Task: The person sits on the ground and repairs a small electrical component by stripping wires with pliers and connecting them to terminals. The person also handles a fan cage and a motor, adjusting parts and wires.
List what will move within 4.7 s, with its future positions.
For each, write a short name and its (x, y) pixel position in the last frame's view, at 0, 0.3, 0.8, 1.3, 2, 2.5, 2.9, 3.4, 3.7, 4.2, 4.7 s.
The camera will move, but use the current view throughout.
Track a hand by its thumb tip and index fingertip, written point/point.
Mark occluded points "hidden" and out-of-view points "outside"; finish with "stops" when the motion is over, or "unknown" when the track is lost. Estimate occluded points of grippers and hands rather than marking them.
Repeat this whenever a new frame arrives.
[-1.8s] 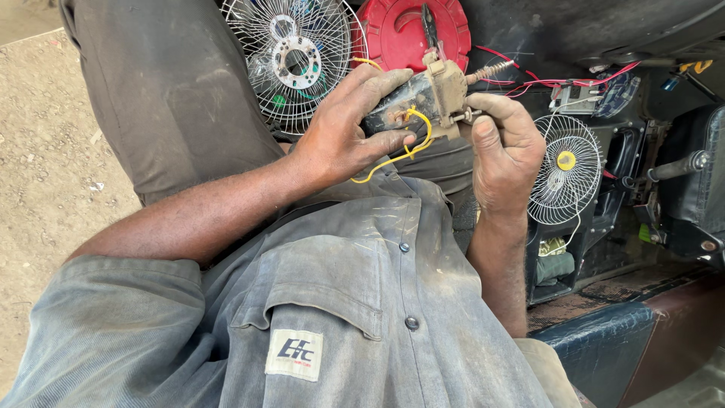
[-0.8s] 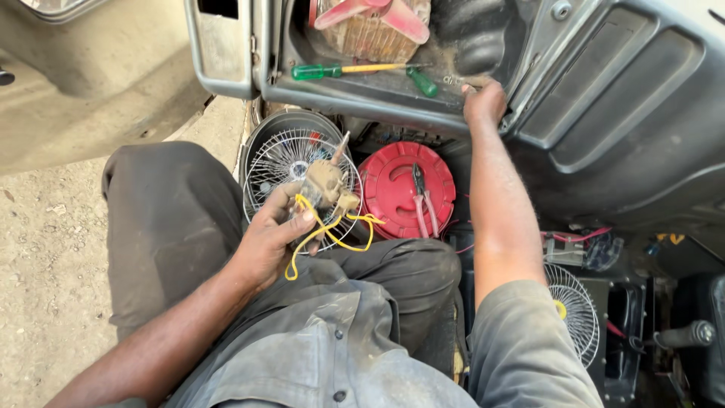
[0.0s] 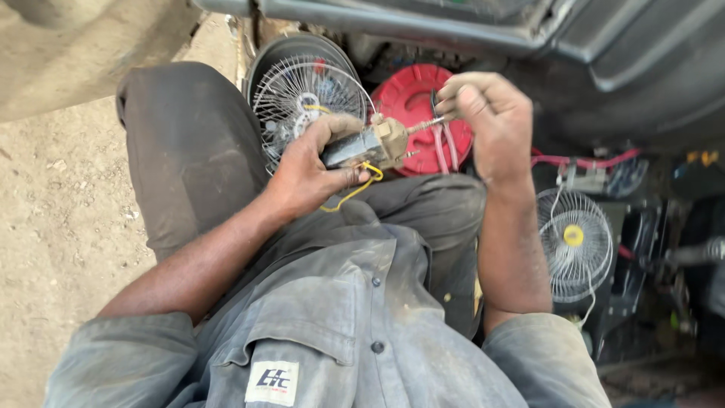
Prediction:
small fan motor with yellow wires: (372, 145) (374, 159) (375, 166) (373, 170) (357, 131) (315, 117) (279, 110) (250, 116) (261, 109) (278, 92) (295, 107)
pink-handled pliers: (442, 134) (442, 134) (442, 134) (442, 134) (442, 134) (442, 134) (445, 111) (439, 113) (429, 118) (285, 139) (185, 202)
left hand: (364, 179)/(355, 129) (357, 184)/(368, 136) (352, 189)/(369, 145) (361, 200)/(360, 123) (322, 99)/(327, 113) (273, 79)/(285, 90) (234, 53)/(256, 64) (217, 56)/(239, 73) (219, 50)/(238, 66) (254, 39)/(256, 49) (286, 54)/(272, 63)
right hand: (466, 90)/(454, 85) (404, 158)/(402, 138) (403, 171)/(402, 149) (394, 186)/(406, 146) (403, 130)/(416, 94) (423, 135)/(440, 130) (426, 142)/(449, 127) (432, 141)/(459, 117) (437, 135)/(458, 119) (452, 161)/(442, 148) (400, 217)/(385, 184)

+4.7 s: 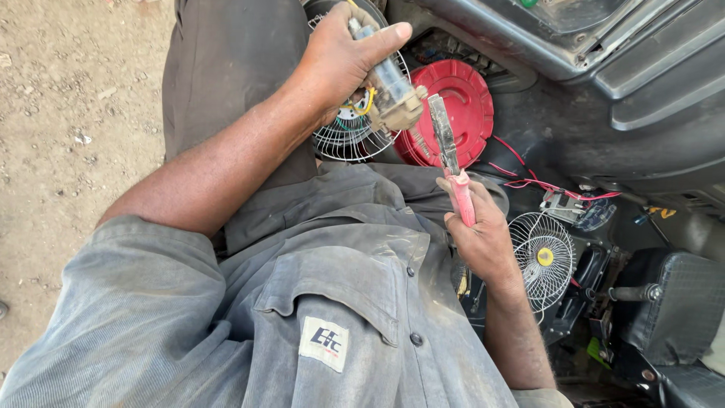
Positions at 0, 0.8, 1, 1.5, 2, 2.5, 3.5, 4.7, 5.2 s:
small fan motor with yellow wires: (387, 84) (390, 90) (392, 93) (394, 103) (389, 100) (395, 101) (395, 102) (392, 101) (374, 88)
pink-handled pliers: (453, 165) (440, 170) (437, 167) (438, 172) (446, 161) (446, 176) (450, 177) (482, 126) (467, 128)
left hand: (406, 29)/(378, 32) (409, 37)/(379, 47) (412, 40)/(383, 48) (418, 56)/(388, 53) (419, 41)/(383, 54) (416, 50)/(397, 48) (409, 48)/(398, 56) (401, 40)/(386, 56) (372, 23)/(358, 32)
right hand: (450, 218)/(443, 183) (452, 222)/(448, 185) (450, 219)/(446, 183) (449, 217)/(443, 193) (462, 197)/(465, 167) (458, 238)/(439, 210) (455, 232)/(438, 198) (496, 173)/(495, 141) (457, 162)/(470, 141)

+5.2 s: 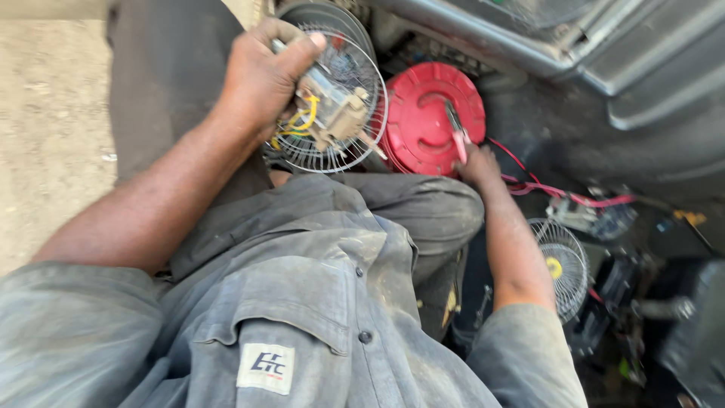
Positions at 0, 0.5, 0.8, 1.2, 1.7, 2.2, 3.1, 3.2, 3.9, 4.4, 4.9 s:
small fan motor with yellow wires: (331, 104) (351, 102) (353, 93) (315, 52) (316, 57) (321, 60) (326, 62) (326, 64) (326, 68) (323, 64) (327, 70)
left hand: (319, 41)/(307, 51) (347, 56)/(328, 60) (355, 74)/(329, 55) (309, 69)/(296, 26) (313, 70)/(316, 35) (323, 63)/(323, 35) (327, 63)/(327, 41) (326, 60)/(327, 42) (327, 61)/(323, 43) stops
right hand: (453, 166)/(465, 143) (439, 115)/(429, 114) (398, 90)/(387, 86) (358, 46)/(349, 43) (341, 46)/(335, 44) (344, 45)/(339, 43) (350, 48)/(343, 47) (349, 49)/(343, 48) (349, 58)/(340, 52) (343, 68)/(339, 50) (345, 67)/(340, 55)

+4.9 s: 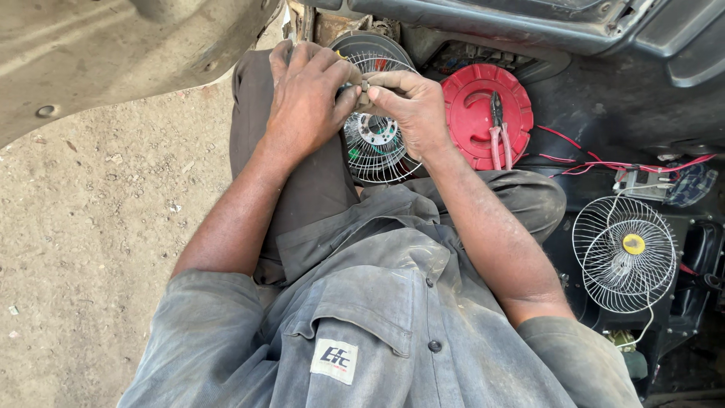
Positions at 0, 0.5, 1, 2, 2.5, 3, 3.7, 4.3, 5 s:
small fan motor with yellow wires: (358, 96) (364, 98) (376, 103) (368, 111) (379, 106) (367, 93) (392, 103) (392, 104) (399, 105)
left hand: (356, 89)/(354, 78) (360, 90)/(357, 75) (371, 90)/(365, 78) (369, 100)/(362, 85) (368, 92)/(362, 80) (352, 84)/(344, 78) (390, 95)/(386, 82) (392, 94)/(385, 83) (389, 83)/(390, 75)
right hand: (374, 90)/(368, 80) (378, 88)/(372, 81) (389, 93)/(382, 85) (384, 100)/(377, 93) (389, 101)/(379, 90) (385, 85)/(375, 76) (408, 96)/(399, 88) stops

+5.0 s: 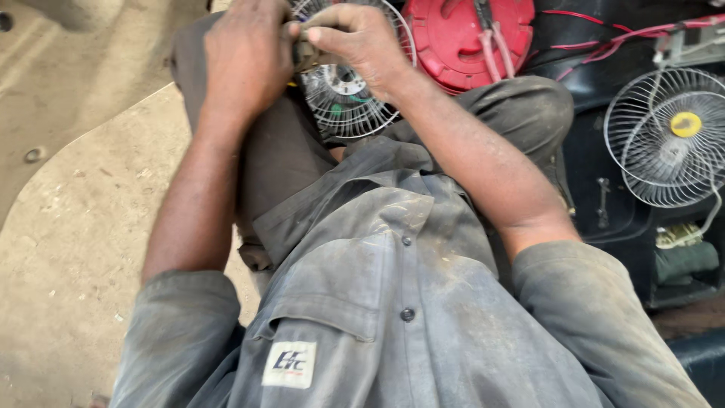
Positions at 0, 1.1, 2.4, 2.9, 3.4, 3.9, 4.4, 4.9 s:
small fan motor with yellow wires: (304, 51) (271, 69) (261, 92) (258, 97) (268, 71) (258, 39) (253, 30) (231, 55)
left hand: (282, 30)/(279, 19) (254, 39)/(256, 34) (247, 80)/(241, 63) (241, 100)/(236, 78) (262, 91)/(251, 58) (246, 77)/(241, 19) (230, 61)/(241, 37) (236, 92)/(230, 80)
right hand: (310, 33)/(298, 30) (300, 6)/(290, 18) outside outside (384, 50)/(379, 39) (382, 49)/(382, 33) (391, 34)/(397, 8) (378, 38)/(390, 3)

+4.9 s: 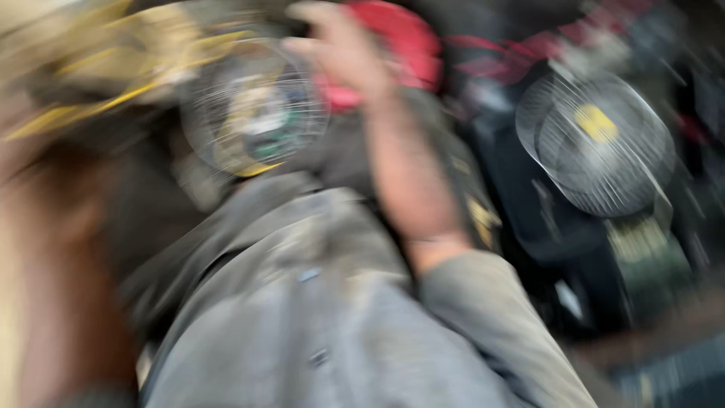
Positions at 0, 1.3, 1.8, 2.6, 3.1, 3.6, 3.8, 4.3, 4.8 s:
small fan motor with yellow wires: (119, 62) hidden hidden (147, 97) (163, 107) (199, 88) (228, 77) (245, 90) (241, 100)
white wire fan cage half: (598, 153) (572, 126) (683, 153) (554, 3) outside outside outside (343, 21) (299, 85)
right hand: (292, 41)/(299, 7) (563, 159)/(559, 159) (639, 185)/(645, 187) (624, 46)/(632, 30) (342, 2)/outside (315, 30)/(282, 34) (299, 68)/(286, 51) (313, 61)/(307, 46) (318, 64)/(312, 46)

